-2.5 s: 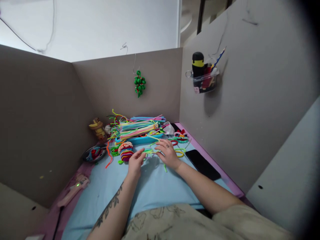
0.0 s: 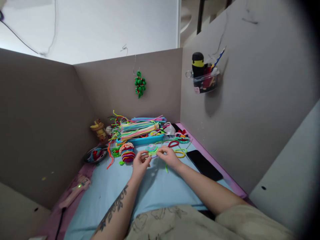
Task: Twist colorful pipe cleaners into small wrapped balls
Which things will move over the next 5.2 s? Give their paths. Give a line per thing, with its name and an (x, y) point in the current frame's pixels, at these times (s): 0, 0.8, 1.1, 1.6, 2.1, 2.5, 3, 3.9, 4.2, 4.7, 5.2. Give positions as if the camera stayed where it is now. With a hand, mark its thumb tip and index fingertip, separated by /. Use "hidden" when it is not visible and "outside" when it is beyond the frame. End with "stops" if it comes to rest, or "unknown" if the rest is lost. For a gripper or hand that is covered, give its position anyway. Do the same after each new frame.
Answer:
pastel woven pipe cleaner ball with yellow tail: (153, 151) (152, 157) (151, 157) (150, 156) (148, 152) (147, 150) (155, 157) (143, 149) (141, 148) (150, 153) (152, 153)
left hand: (152, 157)/(148, 152) (152, 157)/(150, 149) (150, 158)/(149, 151) (149, 158)/(149, 152) (147, 154)/(145, 149) (144, 153)/(142, 148) (150, 158)/(151, 154) (142, 152)/(140, 147) (139, 151)/(137, 146) (145, 154)/(146, 149) (147, 154)/(147, 150)
right hand: (157, 152)/(158, 156) (156, 156)/(156, 158) (155, 157)/(155, 159) (155, 157)/(154, 159) (158, 153)/(155, 151) (162, 150)/(160, 144) (161, 150)/(162, 146) (163, 152)/(161, 154) (165, 154)/(162, 156) (162, 147)/(163, 148) (155, 154)/(158, 156)

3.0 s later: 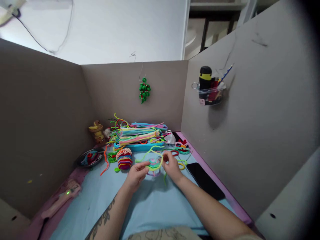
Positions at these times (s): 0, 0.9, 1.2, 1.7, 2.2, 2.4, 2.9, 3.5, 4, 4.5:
pastel woven pipe cleaner ball with yellow tail: (154, 167) (142, 157) (140, 155) (149, 162) (151, 162) (152, 162) (151, 163) (150, 163) (150, 161) (147, 159)
left hand: (149, 168)/(150, 163) (141, 160)/(139, 154) (138, 159)/(136, 153) (144, 162)/(145, 157) (146, 163)/(146, 158) (147, 163)/(146, 158) (146, 163)/(147, 158) (152, 168)/(148, 156) (150, 166)/(147, 155) (146, 162)/(143, 154)
right hand: (161, 159)/(162, 156) (162, 162)/(160, 163) (164, 164)/(161, 166) (163, 157)/(164, 157) (155, 163)/(158, 166) (157, 160)/(159, 161) (156, 162)/(161, 165) (154, 165)/(156, 167) (148, 175)/(144, 176) (144, 191)/(139, 195)

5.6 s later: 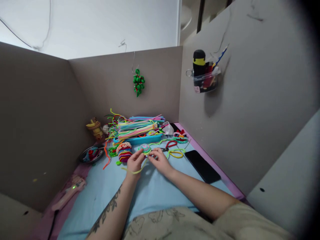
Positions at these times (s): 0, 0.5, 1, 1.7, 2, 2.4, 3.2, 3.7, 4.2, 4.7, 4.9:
right hand: (149, 157)/(148, 156) (149, 156)/(150, 157) (152, 154)/(153, 155) (153, 152)/(155, 152) (145, 161)/(150, 160) (147, 160)/(147, 160) (150, 155)/(152, 155) stops

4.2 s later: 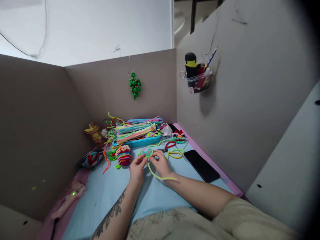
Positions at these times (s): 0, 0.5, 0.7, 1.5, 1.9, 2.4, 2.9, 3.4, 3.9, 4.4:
right hand: (150, 157)/(151, 156) (150, 155)/(150, 156) (150, 156)/(151, 157) (150, 155)/(150, 157) (147, 161)/(149, 158) (152, 153)/(153, 153) (151, 154)/(151, 157) (155, 152)/(156, 152) (155, 149)/(159, 151) (156, 148)/(159, 149)

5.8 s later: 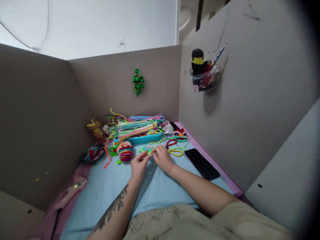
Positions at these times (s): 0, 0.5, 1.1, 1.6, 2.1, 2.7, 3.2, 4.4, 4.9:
left hand: (150, 155)/(147, 151) (143, 152)/(139, 150) (144, 152)/(142, 150) (145, 153)/(142, 151) (148, 154)/(145, 153) (148, 155)/(145, 153) (147, 155)/(144, 152) (144, 153)/(142, 152) (148, 155)/(146, 154)
right hand: (153, 153)/(152, 154) (157, 150)/(154, 146) (158, 153)/(155, 153) (160, 148)/(158, 149) (160, 145)/(162, 144) (157, 151)/(158, 149) unknown

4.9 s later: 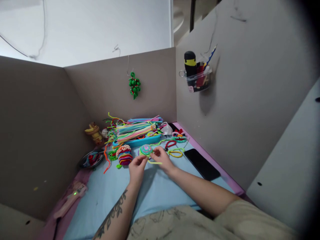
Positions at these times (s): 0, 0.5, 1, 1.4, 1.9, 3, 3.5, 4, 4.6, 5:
left hand: (147, 158)/(145, 157) (148, 158)/(145, 157) (149, 158)/(146, 157) (146, 157)/(143, 155) (146, 157)/(144, 156) (146, 158)/(141, 154) (142, 156)/(142, 149) stops
right hand: (150, 154)/(154, 152) (152, 152)/(152, 153) (152, 153)/(153, 156) (150, 156)/(152, 153) (154, 150)/(153, 151) (154, 152)/(156, 146) (151, 160)/(150, 149) (151, 162)/(152, 158) (151, 155)/(153, 154) (151, 157)/(150, 157)

